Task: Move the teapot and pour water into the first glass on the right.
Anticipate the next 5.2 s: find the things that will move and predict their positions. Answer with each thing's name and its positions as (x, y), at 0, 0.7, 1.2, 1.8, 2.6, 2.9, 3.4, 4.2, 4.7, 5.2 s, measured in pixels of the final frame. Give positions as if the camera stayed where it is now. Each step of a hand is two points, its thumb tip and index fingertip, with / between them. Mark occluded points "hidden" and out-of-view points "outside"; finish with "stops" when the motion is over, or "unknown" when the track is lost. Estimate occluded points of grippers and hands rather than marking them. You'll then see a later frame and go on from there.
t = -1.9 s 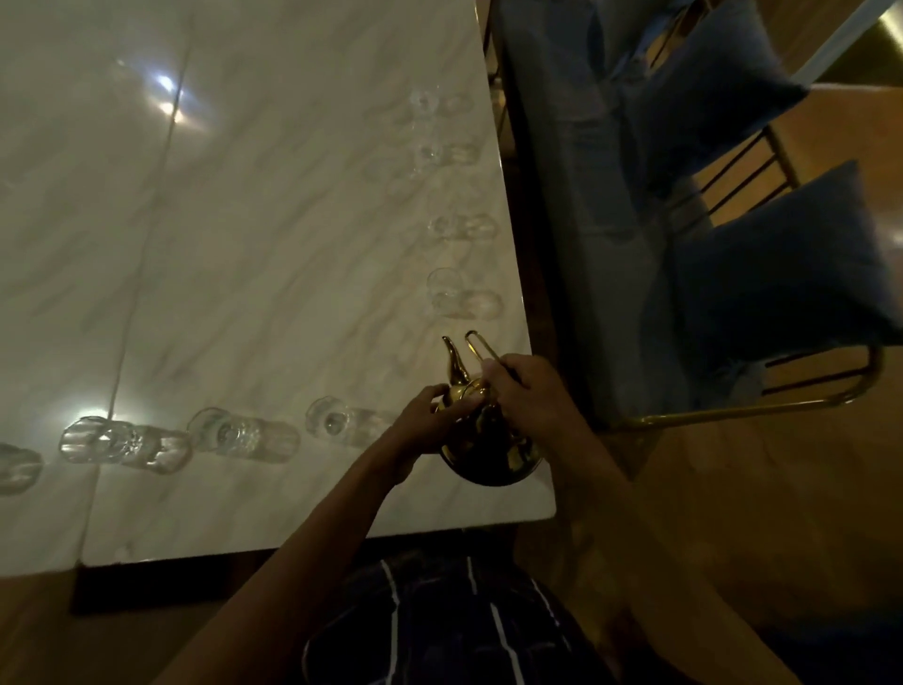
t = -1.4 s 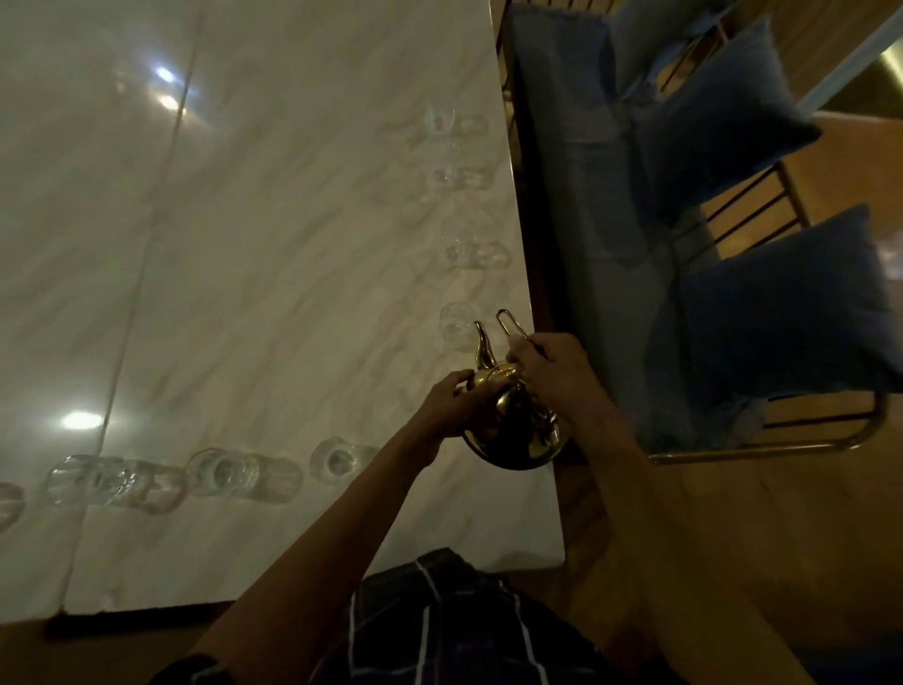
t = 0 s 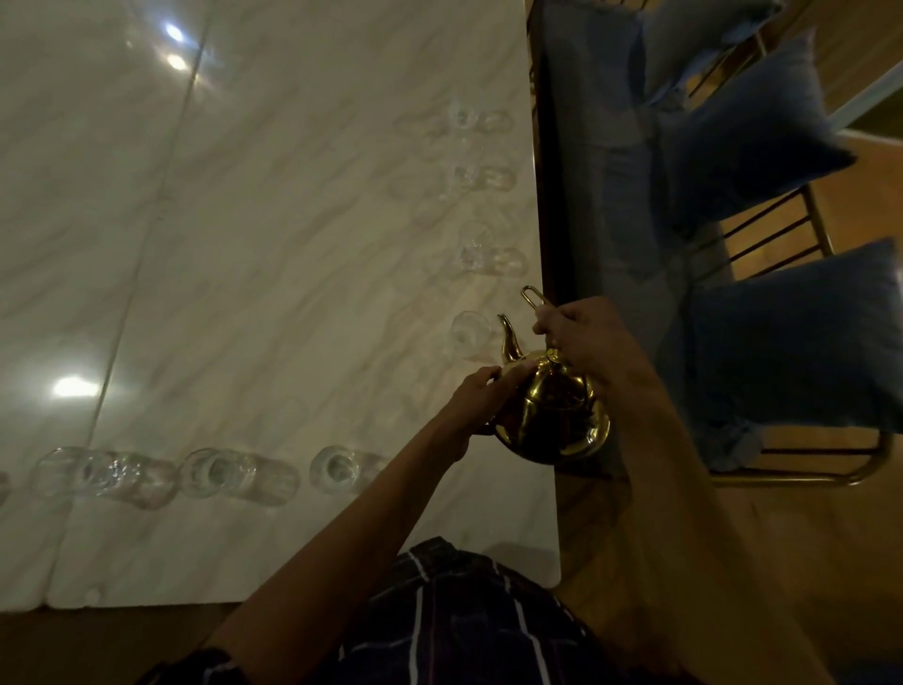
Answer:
gold metal teapot: (549, 407) (560, 410) (564, 411) (570, 413) (575, 411) stops
left hand: (525, 358)/(521, 380) (532, 359)/(528, 379) (536, 357)/(530, 379) (540, 360)/(537, 384) (544, 355)/(542, 381) stops
right hand: (540, 302)/(530, 326) (547, 300)/(535, 326) (549, 297)/(538, 322) (555, 299)/(544, 324) stops

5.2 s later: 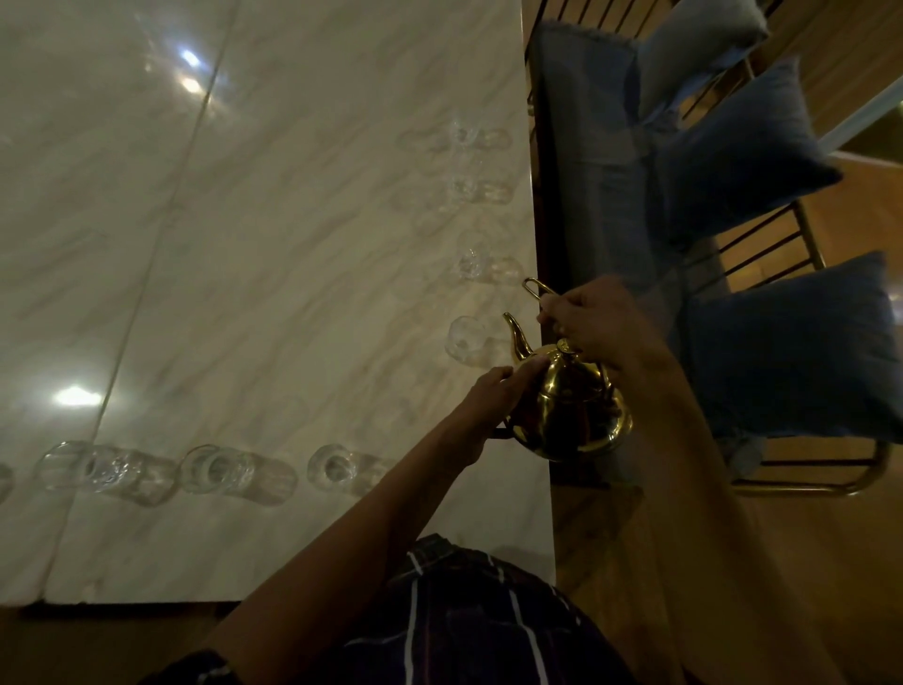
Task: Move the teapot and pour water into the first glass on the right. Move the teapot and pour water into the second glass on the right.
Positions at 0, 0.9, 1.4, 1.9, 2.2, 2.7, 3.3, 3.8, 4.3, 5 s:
gold metal teapot: (567, 404) (507, 433) (558, 486) (669, 493) (696, 511) (685, 500) (625, 370) (604, 247) (607, 208) (603, 195)
left hand: (537, 353)/(536, 380) (511, 402)/(498, 394) (550, 450)/(534, 442) (658, 459)/(597, 442) (666, 476)/(652, 472) (657, 461)/(636, 452) (605, 353)/(594, 350) (582, 235)/(554, 241) (575, 189)/(549, 218) (561, 188)/(570, 208)
right hand: (546, 289)/(537, 316) (527, 373)/(518, 397) (570, 422)/(563, 447) (674, 437)/(671, 462) (697, 455)/(701, 481) (705, 445)/(701, 474) (630, 313)/(632, 337) (585, 195)/(595, 219) (562, 154)/(571, 177) (548, 150)/(553, 168)

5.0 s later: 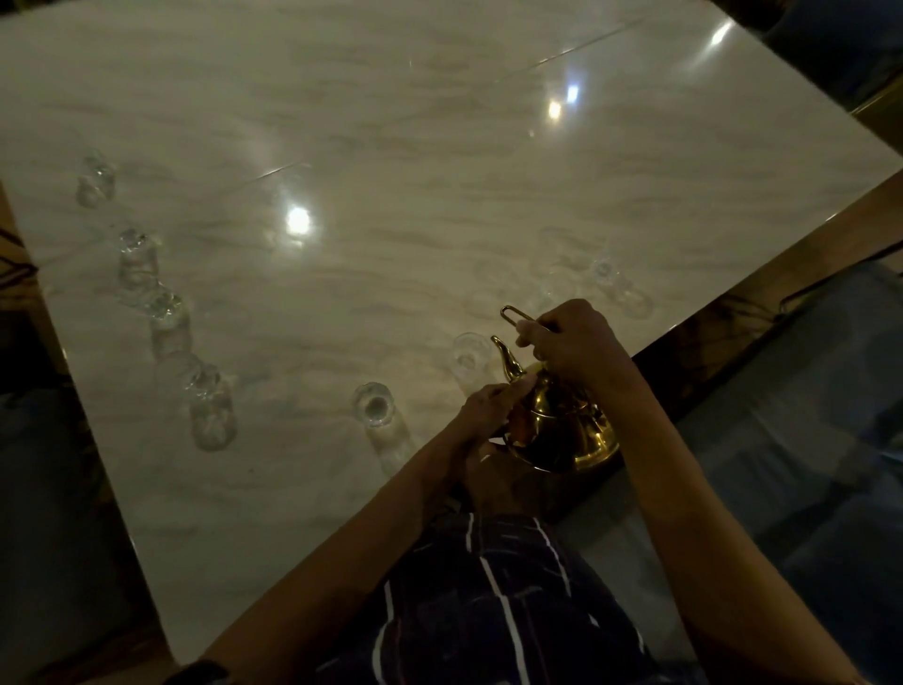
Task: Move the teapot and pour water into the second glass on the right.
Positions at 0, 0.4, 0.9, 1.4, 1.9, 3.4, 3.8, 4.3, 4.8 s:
gold metal teapot: (556, 421) (561, 422) (563, 423) (568, 427) (573, 429) (575, 428) stops

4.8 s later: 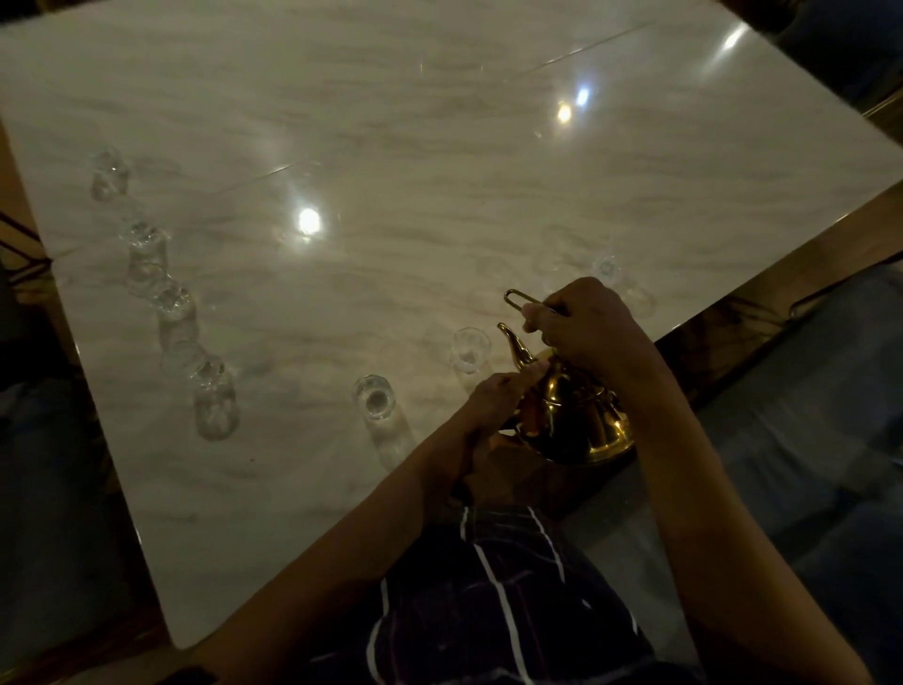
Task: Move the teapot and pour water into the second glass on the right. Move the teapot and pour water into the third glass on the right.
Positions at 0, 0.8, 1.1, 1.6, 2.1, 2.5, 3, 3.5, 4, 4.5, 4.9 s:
gold metal teapot: (571, 411) (553, 413) (529, 422) (505, 434) (574, 376) (651, 335) (676, 320) (688, 312) (690, 309) (693, 312) (690, 316)
left hand: (544, 363)/(546, 389) (532, 366)/(517, 380) (515, 384)/(499, 387) (509, 400)/(488, 382) (577, 344)/(545, 330) (636, 305)/(617, 309) (648, 286)/(634, 305) (651, 280)/(645, 305) (656, 271)/(646, 304) (654, 278)/(645, 308) (649, 283)/(640, 314)
right hand: (526, 301)/(530, 326) (524, 315)/(527, 346) (517, 336)/(518, 368) (525, 364)/(511, 395) (603, 305)/(591, 332) (645, 252)/(644, 287) (646, 232)/(648, 262) (650, 224)/(648, 248) stops

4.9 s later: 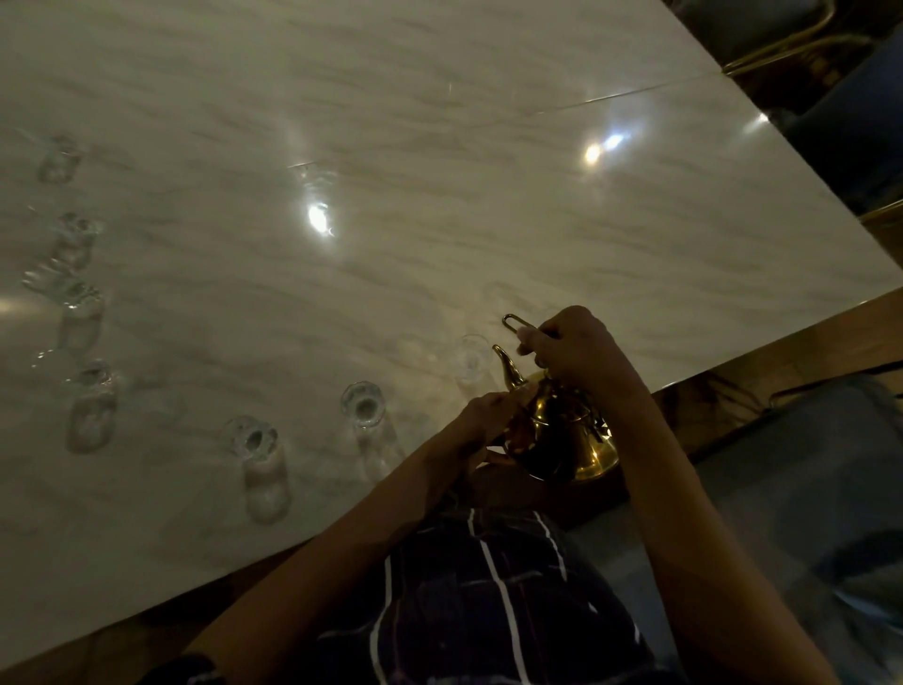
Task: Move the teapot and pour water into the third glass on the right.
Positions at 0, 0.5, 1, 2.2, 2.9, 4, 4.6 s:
gold metal teapot: (559, 429) (563, 428) (567, 423) (570, 423) (572, 420) (575, 420) (567, 424)
left hand: (530, 380)/(529, 408) (536, 383)/(536, 413) (539, 377)/(540, 405) (543, 376)/(540, 401) (544, 375)/(547, 402) (546, 373)/(545, 399) (544, 372)/(539, 401)

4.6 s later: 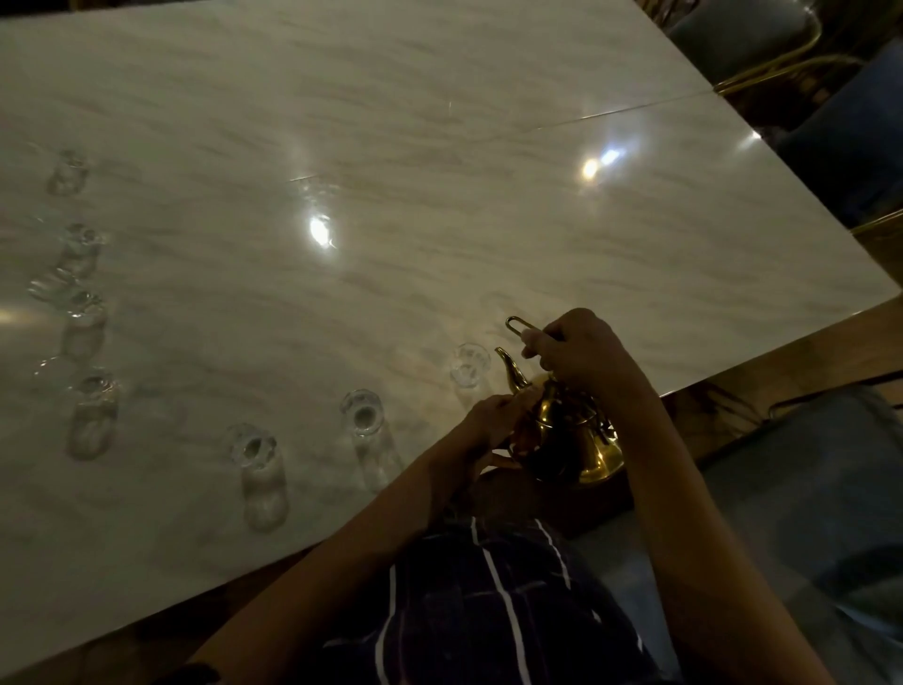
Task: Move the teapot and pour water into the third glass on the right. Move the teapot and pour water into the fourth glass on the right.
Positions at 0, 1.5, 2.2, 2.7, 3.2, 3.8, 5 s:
gold metal teapot: (563, 431) (631, 400) (632, 392) (638, 394) (651, 392) (659, 388) (663, 384)
left hand: (540, 379)/(536, 409) (618, 365)/(596, 367) (628, 347)/(600, 374) (627, 353)/(603, 377) (645, 344)/(615, 378) (653, 340)/(621, 372) (664, 334)/(623, 365)
right hand: (524, 329)/(524, 356) (633, 301)/(622, 326) (617, 289)/(613, 315) (619, 290)/(618, 315) (628, 285)/(627, 311) (634, 278)/(633, 304) (635, 277)/(636, 300)

